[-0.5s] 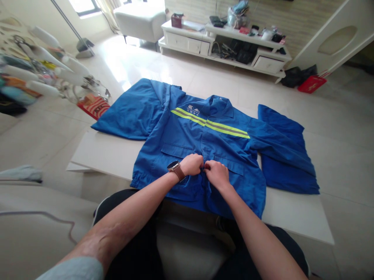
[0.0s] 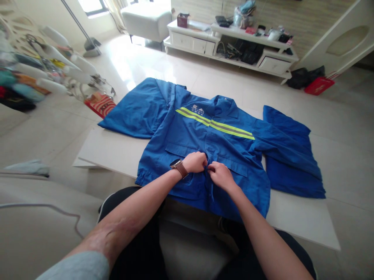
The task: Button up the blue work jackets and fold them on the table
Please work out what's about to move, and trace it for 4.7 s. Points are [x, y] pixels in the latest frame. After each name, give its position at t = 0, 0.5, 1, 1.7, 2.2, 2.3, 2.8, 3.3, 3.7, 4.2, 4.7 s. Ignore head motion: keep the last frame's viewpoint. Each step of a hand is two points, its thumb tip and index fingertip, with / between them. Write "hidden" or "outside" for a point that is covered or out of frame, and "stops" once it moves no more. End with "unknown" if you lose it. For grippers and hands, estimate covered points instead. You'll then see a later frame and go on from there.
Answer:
blue work jacket with yellow reflective stripes: [207, 149] [207, 148] [207, 148] [208, 148] [207, 148] [207, 148] [207, 149] [207, 154] [207, 158] [209, 161] [209, 166]
left hand: [201, 167]/[205, 168] [204, 169]/[205, 172] [206, 170]/[205, 172] [206, 171]/[205, 171] [207, 170]/[205, 170] [208, 169]/[205, 170] [203, 180]/[200, 172] [199, 194]/[197, 184] [197, 202]/[195, 202] [201, 219]/[195, 213] [200, 224]/[197, 218]
right hand: [209, 170]/[205, 170] [212, 169]/[210, 169] [212, 168]/[211, 170] [209, 173]/[209, 173] [210, 171]/[210, 173] [210, 170]/[210, 172] [217, 168]/[217, 171] [210, 186]/[210, 188] [210, 194]/[210, 198] [213, 203]/[214, 207] [214, 217]/[218, 220]

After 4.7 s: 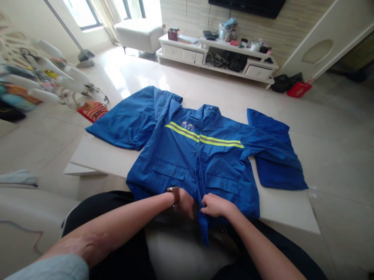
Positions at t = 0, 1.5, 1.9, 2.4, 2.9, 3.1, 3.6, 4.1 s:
left hand: [191, 218]/[187, 213] [196, 171]/[196, 172] [197, 174]/[196, 167] [194, 171]/[197, 170] stops
right hand: [203, 211]/[207, 213] [199, 176]/[200, 175] [201, 175]/[200, 176] [201, 174]/[200, 174] [199, 173]/[199, 167] stops

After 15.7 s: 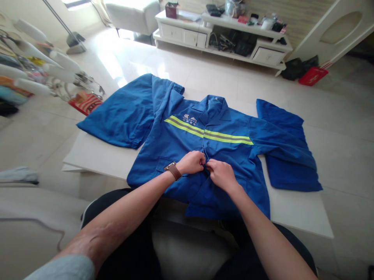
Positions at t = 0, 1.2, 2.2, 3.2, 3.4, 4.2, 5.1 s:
blue work jacket with yellow reflective stripes: [202, 157] [203, 157] [203, 162] stops
left hand: [200, 167]/[203, 167] [201, 166]/[204, 163] [201, 173]/[201, 173] [152, 140]/[147, 134] [153, 141]/[151, 141] [146, 123]/[138, 116] [152, 122]/[144, 116]
right hand: [209, 168]/[206, 170] [215, 171]/[219, 175] [213, 165]/[208, 164] stops

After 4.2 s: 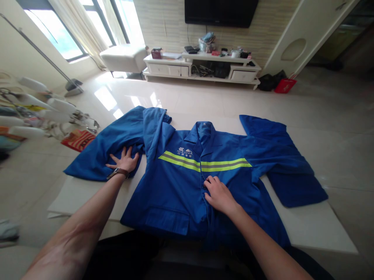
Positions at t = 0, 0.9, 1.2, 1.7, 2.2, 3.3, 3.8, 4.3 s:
left hand: [138, 153]/[130, 147] [144, 151]/[136, 146] [170, 172]/[171, 168] [207, 181]/[206, 176] [207, 177]/[207, 177] [202, 188]/[206, 189] stops
right hand: [206, 192]/[204, 189] [209, 189]/[206, 189] [214, 189]/[209, 190] [218, 181]/[210, 180] [209, 182]/[210, 176] [205, 189]/[206, 190] stops

